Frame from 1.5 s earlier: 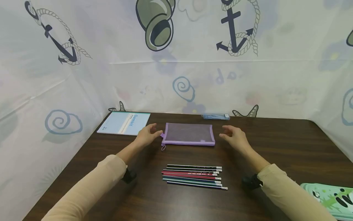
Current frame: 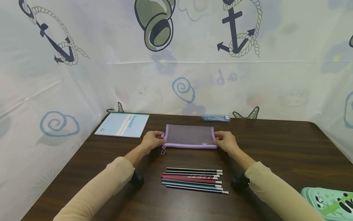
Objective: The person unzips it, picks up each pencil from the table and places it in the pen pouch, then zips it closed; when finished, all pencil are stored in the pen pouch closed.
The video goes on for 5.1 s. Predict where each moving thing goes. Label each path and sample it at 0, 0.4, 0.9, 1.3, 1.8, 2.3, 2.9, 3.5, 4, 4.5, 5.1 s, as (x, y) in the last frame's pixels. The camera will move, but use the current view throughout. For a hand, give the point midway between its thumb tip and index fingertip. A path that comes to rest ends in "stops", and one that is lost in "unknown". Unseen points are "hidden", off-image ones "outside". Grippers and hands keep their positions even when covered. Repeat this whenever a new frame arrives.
purple mesh zipper pouch: (190, 137) (192, 135) (195, 135) (197, 135) (197, 133) (204, 134) (205, 134) (206, 134) (204, 134) (196, 133) (191, 132)
left hand: (160, 138) (163, 137) (166, 136) (168, 136) (170, 135) (176, 136) (177, 136) (179, 137) (177, 137) (167, 136) (161, 135)
right hand: (210, 138) (212, 136) (216, 136) (218, 135) (208, 134) (183, 148) (183, 147) (188, 145) (192, 145) (210, 141) (221, 140)

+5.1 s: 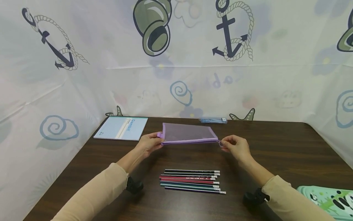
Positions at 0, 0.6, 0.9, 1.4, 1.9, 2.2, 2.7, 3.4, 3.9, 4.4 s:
purple mesh zipper pouch: (189, 134) (191, 135) (192, 135) (196, 131) (195, 128) (193, 130) (191, 132) (190, 131) (197, 139) (199, 140)
left hand: (159, 137) (160, 136) (161, 136) (160, 134) (184, 142) (188, 142) (187, 140) (191, 140) (192, 146) (191, 151)
right hand: (218, 141) (214, 136) (214, 138) (215, 136) (211, 138) (210, 140) (212, 139) (194, 138) (199, 135) (202, 135)

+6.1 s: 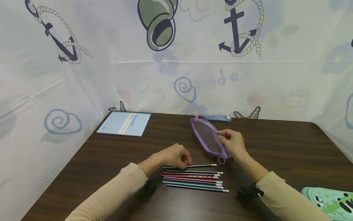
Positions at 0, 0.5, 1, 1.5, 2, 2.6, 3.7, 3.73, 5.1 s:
black pencil with white eraser: (190, 166) (183, 150) (196, 143) (203, 145) (205, 144) (206, 144) hidden hidden hidden
black pencil with white eraser: (195, 172) (195, 172) (195, 172) (195, 172) (195, 172) (195, 172) (195, 172) (195, 172) (185, 152)
left hand: (182, 166) (177, 152) (192, 141) (197, 138) (197, 138) (199, 138) (199, 153) (198, 156) (181, 151)
right hand: (214, 135) (214, 135) (210, 136) (207, 140) (205, 141) (204, 140) (209, 135) stops

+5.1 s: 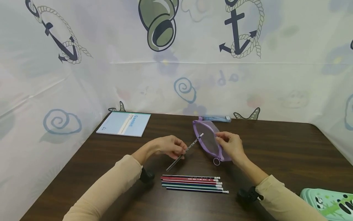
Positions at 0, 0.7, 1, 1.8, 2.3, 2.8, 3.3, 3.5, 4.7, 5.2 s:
black pencil with white eraser: (185, 152) (203, 146) (206, 147) hidden hidden hidden hidden hidden hidden hidden
black pencil with white eraser: (191, 176) (191, 176) (191, 176) (192, 177) (189, 173) (186, 164) (199, 147) (203, 147) (209, 141) hidden
left hand: (181, 152) (197, 139) (198, 140) (189, 173) (187, 172) (183, 162) (195, 140) (197, 140) (202, 140) (191, 179)
right hand: (211, 137) (205, 140) (203, 141) (212, 137) (213, 137) (214, 136) (209, 140) (207, 141) (208, 140) (213, 138)

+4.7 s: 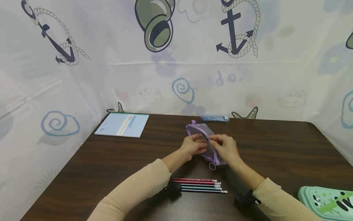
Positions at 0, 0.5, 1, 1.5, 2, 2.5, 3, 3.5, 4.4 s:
red pencil with white eraser: (189, 180) (188, 182) (185, 176) (183, 153) (199, 145) (202, 147) (207, 148) (209, 148) hidden
left hand: (200, 140) (189, 179) (184, 176) (182, 149) (194, 138) (197, 137) (200, 137) (201, 139) (197, 164)

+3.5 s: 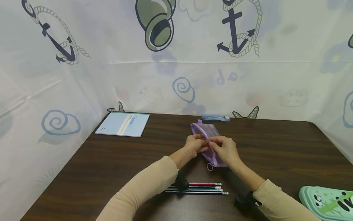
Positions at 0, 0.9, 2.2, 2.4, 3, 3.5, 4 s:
red pencil with white eraser: (192, 184) (192, 184) (187, 167) (188, 157) (201, 157) (200, 154) (199, 147)
left hand: (202, 138) (198, 164) (181, 167) (184, 157) (201, 157) (199, 155) (198, 146)
right hand: (204, 141) (210, 138) (214, 137) (213, 138) (210, 139) stops

